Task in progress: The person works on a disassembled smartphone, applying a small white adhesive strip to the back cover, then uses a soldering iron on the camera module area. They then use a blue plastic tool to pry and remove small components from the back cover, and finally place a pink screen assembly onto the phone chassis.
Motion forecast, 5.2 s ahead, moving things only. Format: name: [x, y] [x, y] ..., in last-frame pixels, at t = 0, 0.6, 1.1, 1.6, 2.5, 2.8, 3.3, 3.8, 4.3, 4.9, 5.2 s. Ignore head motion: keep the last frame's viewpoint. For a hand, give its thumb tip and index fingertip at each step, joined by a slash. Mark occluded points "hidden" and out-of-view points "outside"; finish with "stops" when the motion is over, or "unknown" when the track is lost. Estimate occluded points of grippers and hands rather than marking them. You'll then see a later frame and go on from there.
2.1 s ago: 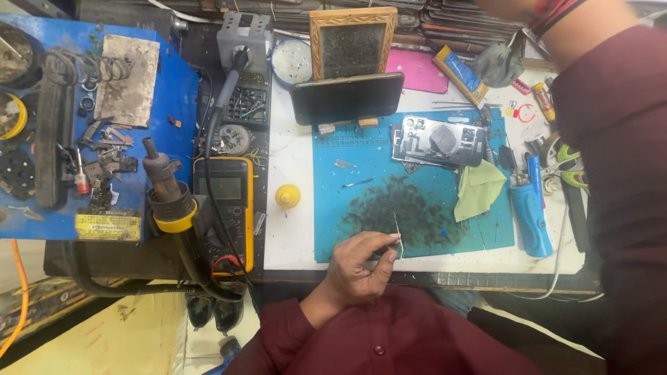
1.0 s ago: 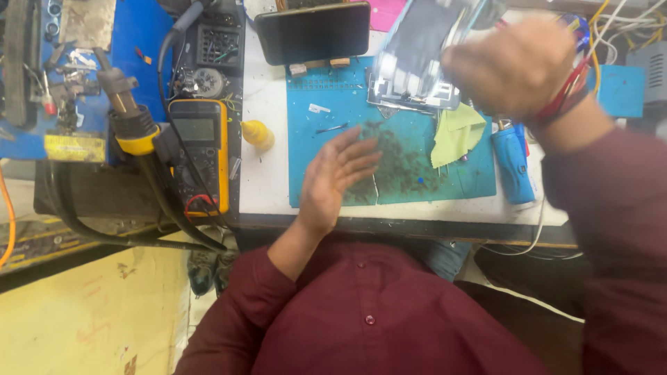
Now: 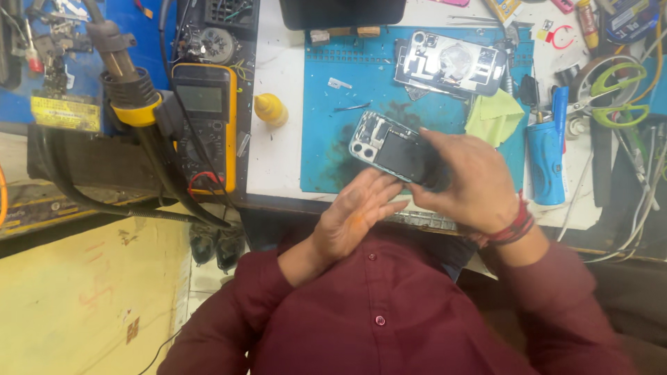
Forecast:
pink translucent protective film: [453, 2] [453, 2] outside outside outside hidden hidden hidden [546, 224] [367, 251] [383, 220]
clear sheet with black adhesive border: hidden hidden hidden hidden hidden hidden hidden hidden [548, 233] [367, 258] [382, 225]
left hand: [355, 189]/[394, 162] [350, 201]/[350, 190] [349, 191]/[349, 188] [349, 191]/[349, 189] [350, 192]/[350, 190] [350, 191]/[350, 189] [351, 192]/[351, 189] [356, 219]/[358, 214] [303, 292]/[304, 281] [344, 267]/[348, 264] [351, 247]/[356, 231]
right hand: [414, 187]/[422, 130] [442, 43]/[447, 19] outside unknown

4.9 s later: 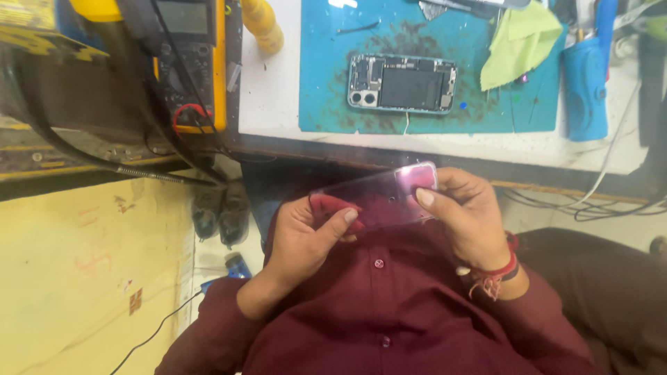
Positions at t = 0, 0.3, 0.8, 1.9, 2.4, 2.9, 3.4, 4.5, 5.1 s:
pink translucent protective film: [375, 200] [393, 158] [404, 132] [375, 96] [380, 140] [400, 130] [408, 125] hidden hidden
clear sheet with black adhesive border: [375, 200] [393, 158] [404, 132] [375, 96] [380, 140] [398, 132] [390, 138] [416, 121] [415, 135]
left hand: [349, 211]/[354, 208] [356, 182]/[363, 164] [373, 145]/[380, 138] [378, 125]/[393, 121] [394, 145]/[395, 126] [400, 148]/[411, 124] [400, 150]/[405, 136] [417, 164]/[424, 150] [403, 148]/[413, 120]
right hand: [426, 196]/[416, 178] [438, 176]/[436, 172] [444, 166]/[432, 166] [444, 154]/[442, 140] [418, 156]/[412, 159] [426, 156]/[416, 154] [459, 169]/[444, 175] [608, 128]/[585, 115] [454, 147]/[463, 138]

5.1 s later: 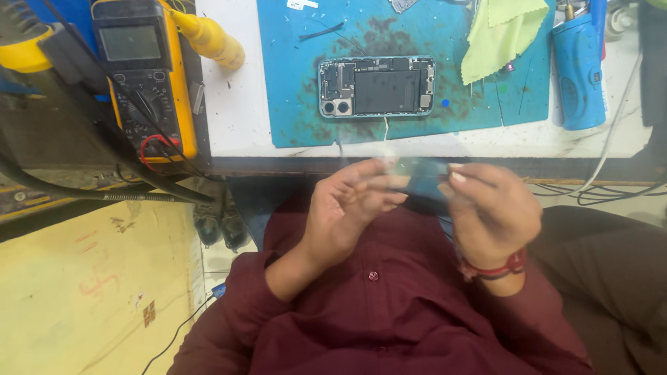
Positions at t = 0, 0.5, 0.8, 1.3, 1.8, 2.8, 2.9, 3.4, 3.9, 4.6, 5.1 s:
clear sheet with black adhesive border: [398, 179] [367, 161] [368, 162] [391, 81] [384, 60] [383, 51] [383, 51] [382, 50] [382, 50] [376, 43] [378, 44]
left hand: [385, 200]/[394, 164] [371, 177]/[381, 159] [368, 174]/[377, 154] [336, 152]/[329, 132] [294, 87]/[287, 72] [300, 81]/[294, 71] [300, 81]/[295, 71] [304, 82]/[297, 74] [306, 82]/[299, 75] [308, 85]/[303, 71] [306, 87]/[308, 68]
right hand: [443, 185]/[451, 179] [429, 195]/[442, 164] [417, 176]/[413, 163] [435, 85]/[435, 88] [421, 50]/[423, 54] [415, 41]/[419, 46] [415, 41]/[419, 47] [413, 41]/[419, 48] [413, 44]/[419, 50] [406, 38]/[411, 35] [408, 39]/[413, 37]

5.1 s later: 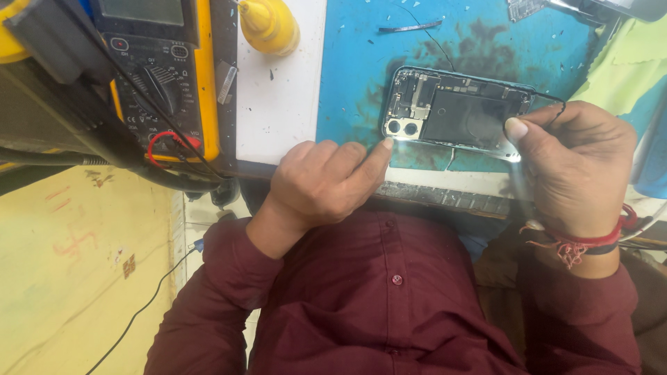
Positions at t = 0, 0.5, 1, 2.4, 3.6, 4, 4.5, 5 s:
left hand: [376, 155]/[387, 139] [376, 156]/[390, 139] [375, 154]/[389, 138] [385, 154]/[384, 124] [403, 158]/[392, 105] [414, 173]/[393, 106] [420, 172]/[394, 91] [414, 170]/[400, 76]
right hand: [516, 126]/[524, 126] [515, 127]/[523, 124] [514, 125]/[522, 126] [515, 130]/[523, 134] [518, 131]/[524, 133] [514, 135]/[519, 137] [511, 136]/[519, 139] [509, 135]/[515, 140]

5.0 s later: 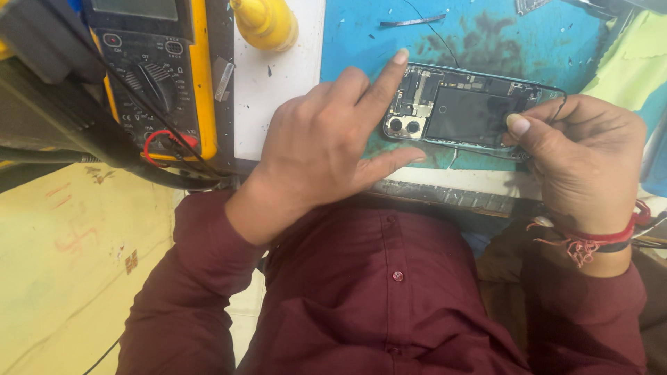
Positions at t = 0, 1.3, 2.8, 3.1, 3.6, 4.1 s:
clear sheet with black adhesive border: [474, 111] [475, 107] [476, 85] [478, 88] [478, 88] [475, 97]
left hand: [415, 155]/[400, 56] [400, 141]/[394, 63] [392, 113]/[413, 16] [386, 122]/[412, 22] [389, 119]/[414, 21] [377, 118]/[384, 109]
right hand: [514, 118]/[520, 124] [522, 117]/[527, 121] [522, 103]/[528, 100] stops

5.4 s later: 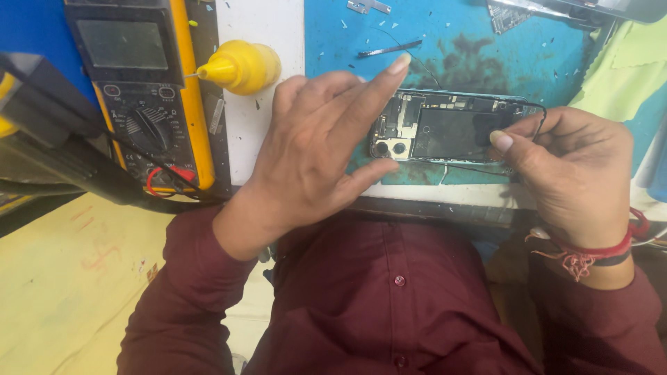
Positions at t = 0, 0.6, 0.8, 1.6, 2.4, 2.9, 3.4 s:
clear sheet with black adhesive border: [456, 131] [461, 139] [467, 140] [495, 136] [498, 133] [497, 133] [504, 139]
left hand: [390, 171]/[392, 72] [399, 165]/[416, 46] [402, 163]/[431, 46] [450, 166]/[512, 44] [493, 143]/[565, 56] [524, 139]/[592, 57] [547, 168]/[646, 70]
right hand: [502, 139]/[508, 137] [504, 141]/[509, 143] [526, 140]/[517, 146] [641, 122]/[551, 121] [665, 116]/[549, 119] outside/[547, 117] [617, 142]/[577, 119]

